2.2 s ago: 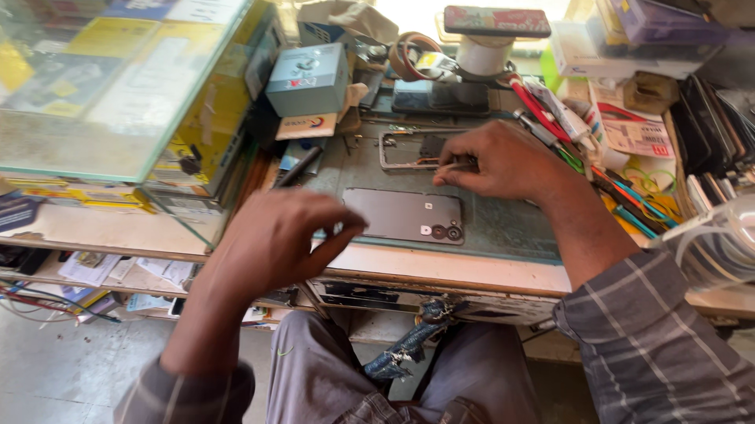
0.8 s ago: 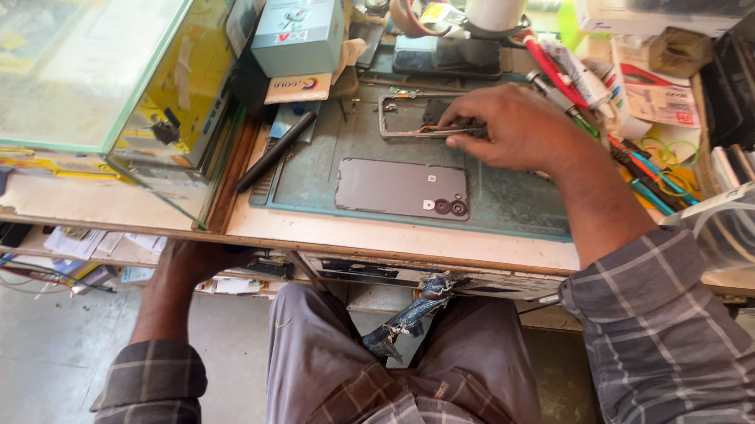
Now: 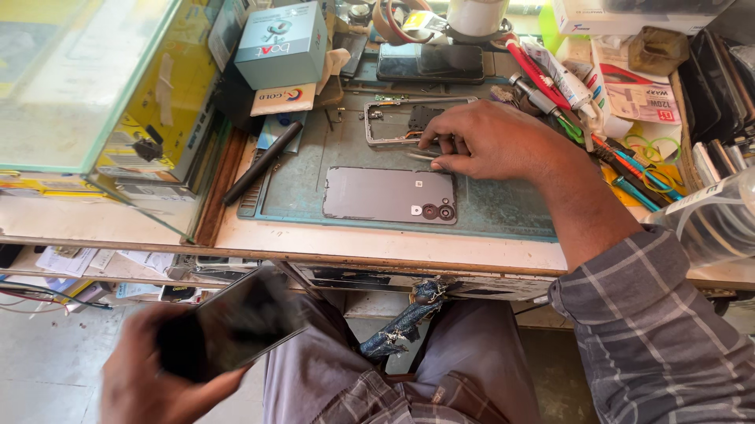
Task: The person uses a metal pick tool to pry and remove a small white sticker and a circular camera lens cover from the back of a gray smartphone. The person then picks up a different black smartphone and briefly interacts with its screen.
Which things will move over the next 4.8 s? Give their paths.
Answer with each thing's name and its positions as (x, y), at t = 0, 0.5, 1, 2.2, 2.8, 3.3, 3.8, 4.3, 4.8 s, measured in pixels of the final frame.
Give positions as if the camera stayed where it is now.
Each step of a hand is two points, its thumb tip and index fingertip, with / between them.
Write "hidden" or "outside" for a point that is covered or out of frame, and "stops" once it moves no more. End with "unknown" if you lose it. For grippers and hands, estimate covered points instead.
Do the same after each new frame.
black smartphone: (234, 324) (488, 115) outside outside outside outside outside outside outside
metal tweezers: (439, 157) (448, 152) (458, 147) stops
left hand: (239, 365)/(178, 309) (440, 138)/(506, 8) outside (477, 55)/outside (480, 75)/outside (469, 86)/outside (456, 43)/outside (447, 22)/(436, 6) (447, 18)/(434, 13)
right hand: (435, 168)/(429, 147) (572, 19)/(452, 69) outside outside outside outside outside outside outside

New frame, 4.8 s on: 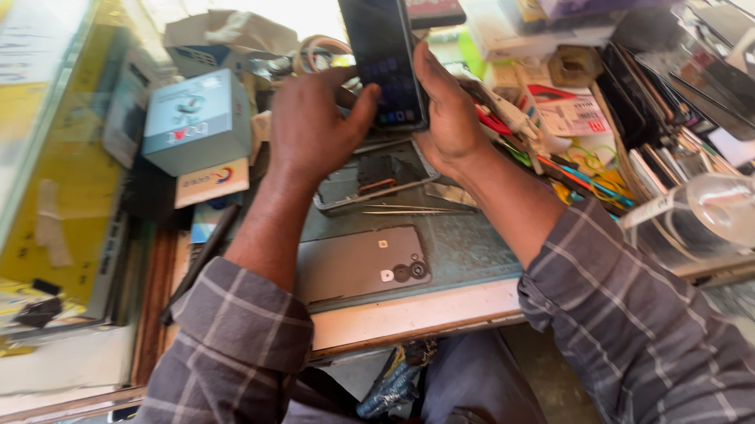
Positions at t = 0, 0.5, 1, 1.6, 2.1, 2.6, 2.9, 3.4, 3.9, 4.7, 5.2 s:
left hand: (375, 89)/(360, 82) (378, 87)/(360, 73) (371, 90)/(359, 78) (379, 91)/(355, 85) (358, 92)/(356, 75) (376, 92)/(356, 80) (380, 90)/(356, 86) (371, 85)/(354, 80) (363, 78)/(350, 87) (360, 84)/(344, 97) (360, 85)/(345, 98)

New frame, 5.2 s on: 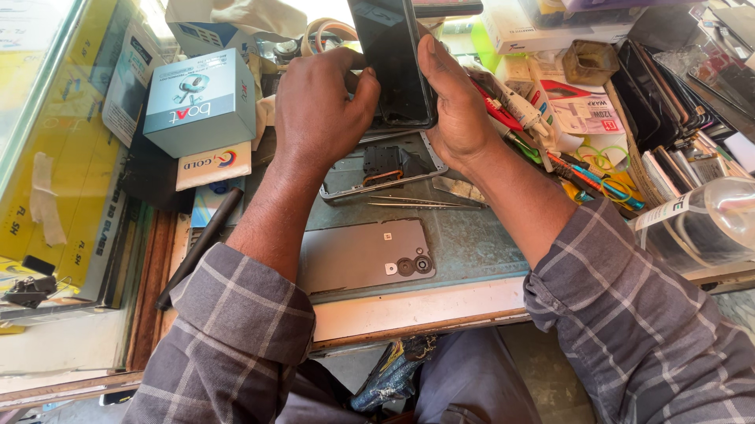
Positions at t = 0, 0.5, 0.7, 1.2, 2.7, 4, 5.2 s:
black smartphone: (390, 54) (394, 54) (392, 55) (394, 50) (394, 51) (403, 65) (395, 58)
left hand: (372, 71)/(356, 84) (357, 83)/(358, 76) (356, 85)/(358, 75) (363, 80)/(363, 73) (380, 68)/(358, 84) (374, 70)/(362, 71) (374, 75)/(358, 81)
right hand: (432, 40)/(388, 30) (433, 41)/(386, 31) (431, 43)/(387, 30) (436, 40)/(390, 19) (442, 41)/(404, 27) (436, 45)/(407, 20) (436, 40)/(406, 15)

